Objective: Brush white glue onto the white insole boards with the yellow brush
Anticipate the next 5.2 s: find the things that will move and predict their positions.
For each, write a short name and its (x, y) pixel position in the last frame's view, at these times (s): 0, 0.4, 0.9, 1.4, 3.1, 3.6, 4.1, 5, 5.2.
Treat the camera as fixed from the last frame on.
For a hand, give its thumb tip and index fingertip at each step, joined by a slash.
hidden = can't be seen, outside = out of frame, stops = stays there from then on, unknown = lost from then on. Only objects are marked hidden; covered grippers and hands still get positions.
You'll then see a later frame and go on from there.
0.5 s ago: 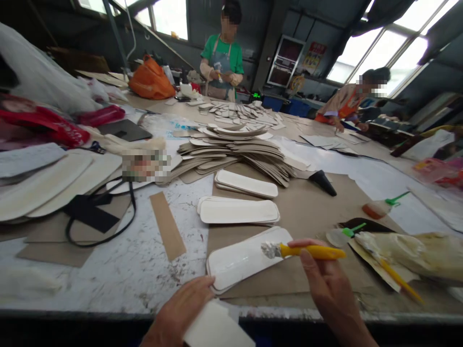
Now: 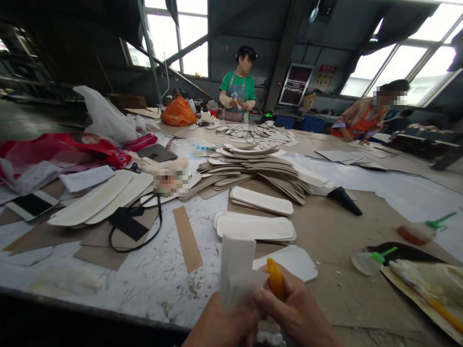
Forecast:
yellow glue brush: (276, 281) (301, 284) (336, 299) (261, 271) (311, 262) (316, 257) (347, 271) (333, 265) (324, 253)
bundle of white strips: (236, 284) (237, 291) (208, 315) (181, 338) hidden hidden hidden (195, 274) (204, 252)
single white strip: hidden (268, 275) (313, 301) (271, 300) (261, 281) (261, 279) (265, 281) (261, 273) (257, 268)
white insole board: (279, 264) (279, 264) (279, 264) (279, 264) (279, 264) (279, 264) (279, 264) (261, 271) (257, 265)
left hand: (266, 299)/(261, 327) (269, 302)/(265, 316) unknown
right hand: (257, 284)/(260, 292) (277, 271)/(278, 286) (317, 277)/(315, 289) (252, 283)/(262, 288) (303, 258)/(305, 263) (308, 255)/(311, 258) (330, 264)/(341, 275) (306, 258)/(315, 268) (298, 247)/(309, 257)

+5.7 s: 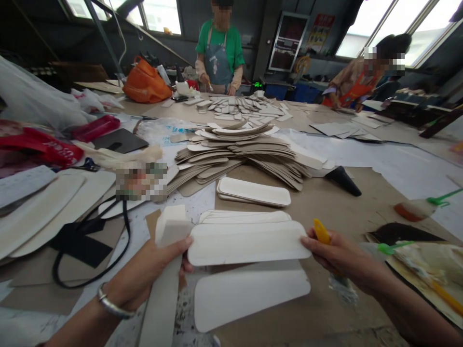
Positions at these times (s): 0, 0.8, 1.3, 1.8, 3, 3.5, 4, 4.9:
yellow glue brush: (327, 245) (268, 294) (257, 307) (278, 309) hidden hidden (390, 332) hidden
bundle of white strips: (168, 265) (177, 317) (177, 312) (175, 324) (173, 326) (177, 322) (181, 318) (172, 327)
single white strip: (250, 243) (249, 225) stops
white insole board: (250, 243) (249, 225) stops
left hand: (199, 238)/(190, 259) (204, 302)/(197, 337) (203, 298)/(199, 314) (200, 316)/(195, 341) (203, 329)/outside unknown
right hand: (299, 235)/(311, 248) (275, 274)/(255, 289) (268, 286)/(253, 294) (267, 297)/(271, 299) unknown

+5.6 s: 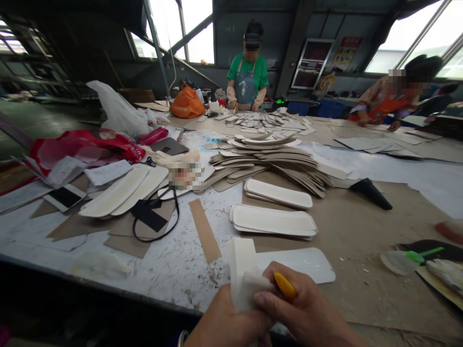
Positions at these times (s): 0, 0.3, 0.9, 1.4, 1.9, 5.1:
yellow glue brush: (287, 289) (312, 278) (300, 291) (313, 303) (288, 267) (362, 260)
bundle of white strips: (245, 284) (254, 300) (255, 292) (254, 296) (194, 327) (251, 323)
single white strip: hidden (268, 287) (265, 273) (287, 277) (294, 288) (285, 265)
left hand: (281, 312)/(276, 330) outside/(278, 340) (284, 315)/outside (281, 329)/(279, 339) (235, 320)/(241, 333) (236, 296)/(244, 300)
right hand: (256, 295)/(269, 301) (276, 277)/(290, 292) (266, 290)/(280, 302) (285, 273)/(284, 289) (272, 272)/(286, 284) (331, 243)/(339, 259)

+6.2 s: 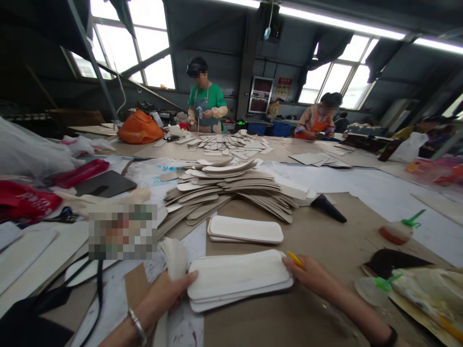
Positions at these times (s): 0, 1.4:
yellow glue brush: (300, 265) (323, 329)
stack of white insole boards: (242, 291) (252, 322)
right hand: (283, 259)/(293, 274) (311, 337)/(305, 321)

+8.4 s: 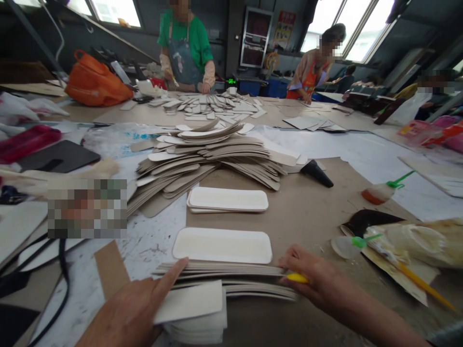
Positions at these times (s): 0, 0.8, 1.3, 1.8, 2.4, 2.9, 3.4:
yellow glue brush: (300, 279) (291, 276) (285, 255) (294, 224) (273, 189) (267, 188) (267, 244)
bundle of white strips: hidden (142, 278) (161, 274) (169, 227) (178, 193) (176, 202) (181, 232)
stack of white insole boards: (228, 280) (222, 277) (223, 272) (229, 241) (229, 193) stops
right hand: (287, 278)/(280, 275) (277, 285)/(278, 285) (276, 266)/(273, 261) (271, 230)/(274, 232) (255, 184)/(266, 193) (256, 182)/(265, 196) (259, 254)/(258, 237)

